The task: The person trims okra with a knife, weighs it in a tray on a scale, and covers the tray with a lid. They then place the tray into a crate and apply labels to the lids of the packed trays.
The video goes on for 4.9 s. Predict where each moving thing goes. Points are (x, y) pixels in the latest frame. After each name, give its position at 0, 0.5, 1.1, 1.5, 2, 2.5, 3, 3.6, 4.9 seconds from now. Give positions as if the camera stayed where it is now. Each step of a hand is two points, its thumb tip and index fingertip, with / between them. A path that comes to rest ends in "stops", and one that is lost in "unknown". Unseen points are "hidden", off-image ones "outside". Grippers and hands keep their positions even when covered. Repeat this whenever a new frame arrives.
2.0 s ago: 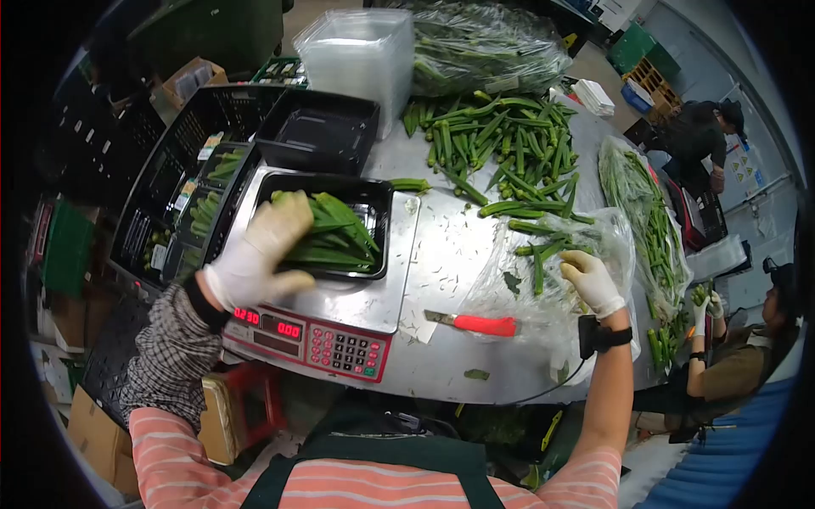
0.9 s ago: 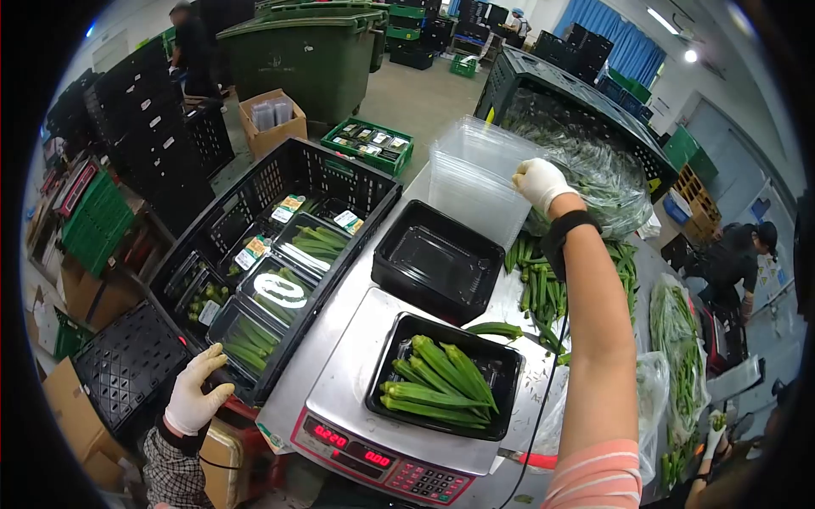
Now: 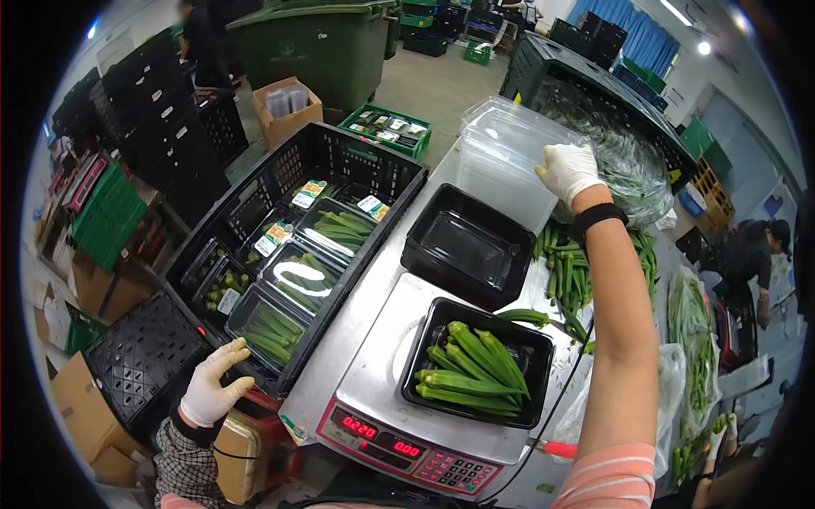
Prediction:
black tray of okra: (478, 364) (478, 364) (474, 363) (475, 361) (474, 359) (478, 358) (409, 276) (347, 175) (399, 229)
clear plastic lid: (520, 136) (508, 296) (474, 361) (477, 358) (474, 355) (478, 355) (409, 270) (347, 172) (400, 226)
black plastic tray: (469, 244) (469, 244) (469, 244) (469, 244) (469, 244) (469, 244) (469, 244) (469, 244) (430, 325)
left hand: (252, 387)/(245, 355) (325, 408)/(321, 297) (437, 354)/(425, 313) (432, 355)/(424, 312) (420, 323)/(422, 283) (436, 302)/(433, 314) (285, 318)/(314, 289) (316, 166)/(320, 165) (183, 180)/(204, 163)
right hand: (550, 168)/(551, 166) (592, 368)/(594, 345) (538, 325)/(540, 325) (534, 327)/(542, 326) (553, 326)/(536, 318) (544, 356)/(551, 332) (511, 345)/(480, 314) (642, 420)/(626, 421) (457, 395)/(453, 387)

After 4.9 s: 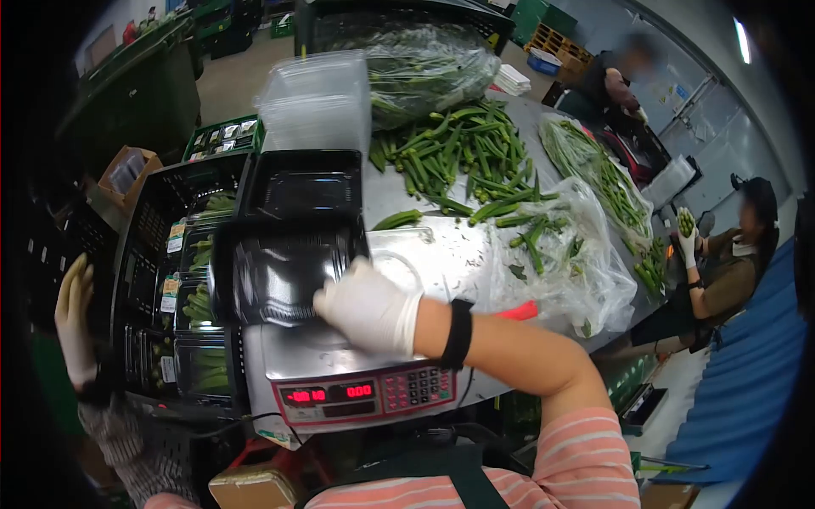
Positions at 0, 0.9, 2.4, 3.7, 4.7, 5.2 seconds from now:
black plastic tray: (290, 270) (325, 307) stops
bunch of okra pods: hidden (549, 299) (507, 293) (490, 304) (359, 314) (334, 305)
long curved okra pod: (397, 219) (397, 219) (397, 219) (397, 219) (433, 193) (536, 263)
left hand: (72, 281)/(79, 258) (554, 285)/(562, 287) (523, 277)/(509, 270) (502, 292)/(494, 279) (353, 306)/(342, 286) (524, 296)/(493, 273)
right hand: (345, 314)/(339, 310) (571, 288)/(565, 278) (534, 235)/(532, 227) (464, 211)/(460, 202) (459, 195)/(456, 190) (546, 249)/(536, 232)

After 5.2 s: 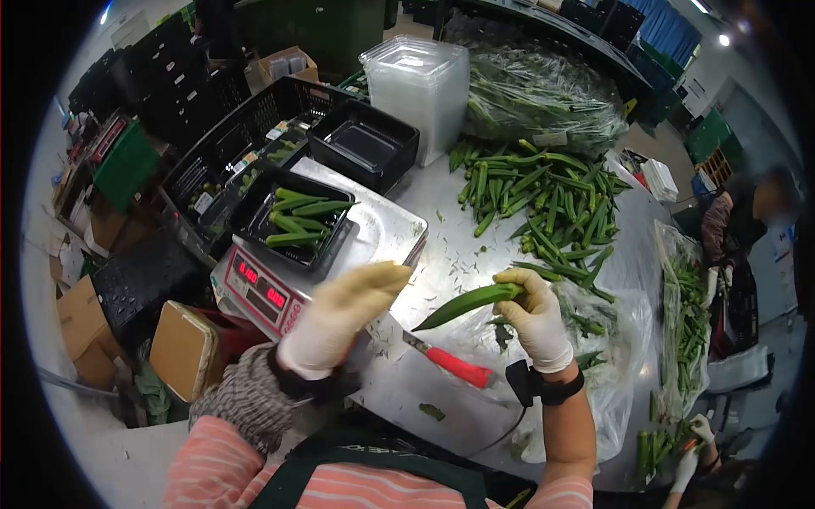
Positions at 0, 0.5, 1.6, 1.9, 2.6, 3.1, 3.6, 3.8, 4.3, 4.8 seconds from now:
red-handled knife: (450, 361) (455, 357) (481, 377) (476, 376) (454, 403) stops
long curved okra pod: (466, 303) (395, 374) (413, 408) (403, 420) (448, 363) (473, 353) (481, 341) (487, 345) (475, 336) (447, 337)
bunch of okra pods: hidden hidden hidden hidden (519, 319) (482, 341) (488, 327) (494, 328) (484, 320) (458, 317)
left hand: (383, 295)/(394, 265) (397, 354)/(425, 346) (451, 386)/(465, 393) (434, 411)/(447, 417) (466, 336)/(471, 333) (489, 326)/(491, 323) (493, 319)/(498, 311) (498, 322)/(506, 311) (486, 317)/(498, 301) (457, 315)/(472, 293)
right hand: (499, 304)/(499, 277) (445, 374)/(455, 353) (493, 394)/(495, 382) (484, 386)/(487, 380) (541, 320)/(542, 312) (538, 275)/(537, 264) (570, 271)/(567, 253) (579, 274)/(574, 259) (554, 265)/(558, 253) (566, 260)/(568, 251)

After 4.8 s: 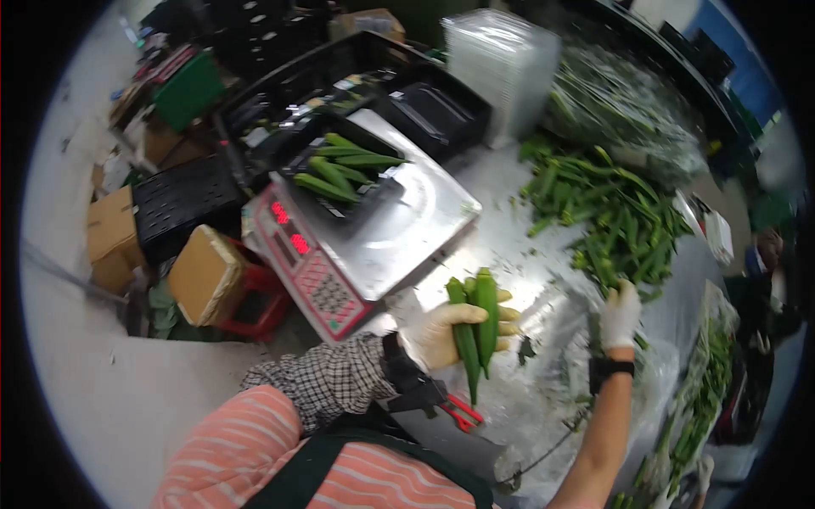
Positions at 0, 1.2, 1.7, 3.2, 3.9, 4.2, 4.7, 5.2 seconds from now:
red-handled knife: (455, 407) (455, 407) (455, 407) (429, 391) (446, 375) (446, 372) (466, 365) (502, 365)
long curved okra pod: (465, 337) (241, 187) (309, 161) (333, 174) stops
bunch of okra pods: (484, 318) (259, 182) (330, 146) (347, 145) stops
straight okra pod: hidden hidden (538, 387) (357, 332) (378, 358) (389, 369) (419, 357) (463, 372)
left hand: (483, 316)/(507, 296) (238, 162)/(256, 155) (302, 139)/(312, 142) (361, 312)/(391, 327) (402, 345)/(417, 363) (417, 355)/(432, 374) (444, 329)/(461, 343) (489, 353)/(495, 356)
right hand: (615, 290)/(619, 281) (351, 183)/(365, 178) (502, 401)/(518, 387) (417, 397)/(432, 382) (433, 383)/(449, 382) (450, 374)/(457, 377) (479, 375)/(502, 358) (550, 460)/(553, 455)

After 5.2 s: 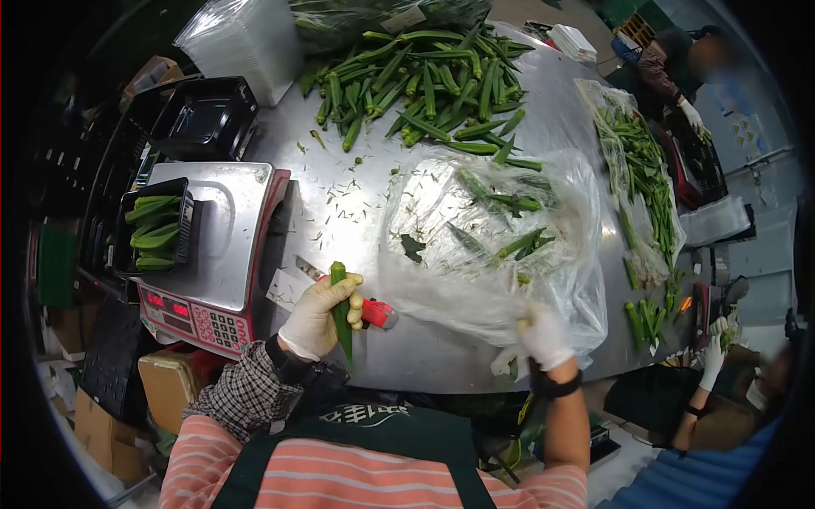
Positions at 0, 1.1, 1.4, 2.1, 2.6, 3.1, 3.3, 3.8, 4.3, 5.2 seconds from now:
straight okra pod: (341, 313) (379, 305) (421, 286) (390, 267) (379, 258) (360, 277) (345, 271) (347, 287) (235, 332) (113, 243)
bunch of okra pods: hidden (522, 242) (552, 247) (401, 245) (396, 251) (371, 256) (343, 247) (320, 267) (168, 337) (73, 261)
left hand: (348, 281)/(361, 279) (383, 273)/(393, 272) (435, 263)/(442, 260) (392, 218)/(401, 226) (410, 259)/(410, 245) (378, 252)/(381, 237) (348, 237)/(362, 229) (341, 249)/(372, 241) (220, 315)/(255, 272) (97, 254)/(105, 235)
right hand: (516, 327)/(516, 320) (535, 247)/(528, 236) (551, 249)/(539, 235) (528, 207)/(531, 195) (469, 237)/(472, 227) (475, 156)/(484, 158) (497, 151)/(515, 159) (390, 256)/(359, 247) (348, 313)/(344, 294) (139, 246)/(127, 213)

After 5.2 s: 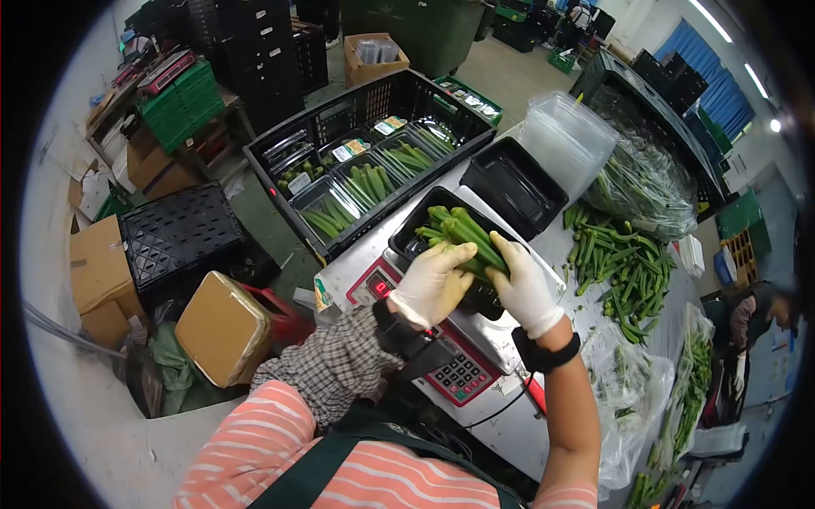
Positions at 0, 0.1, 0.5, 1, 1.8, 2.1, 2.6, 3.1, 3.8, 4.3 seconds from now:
left hand: (462, 244)/(473, 233) (438, 255)/(443, 237) (376, 212)/(378, 174) (433, 231)/(442, 204) (445, 251)/(465, 243) (431, 255)/(437, 245) (499, 320)/(519, 309) (511, 314)/(522, 307) (444, 276)/(462, 248) (351, 224)/(357, 197)
right hand: (489, 274)/(495, 236) (487, 274)/(492, 240) (568, 309)/(574, 290) (521, 276)/(523, 269) (580, 507)/(588, 501) (590, 451)/(596, 441) (634, 355)/(633, 354) (621, 307)/(613, 306) (578, 250)/(581, 241) (582, 143)/(584, 144)

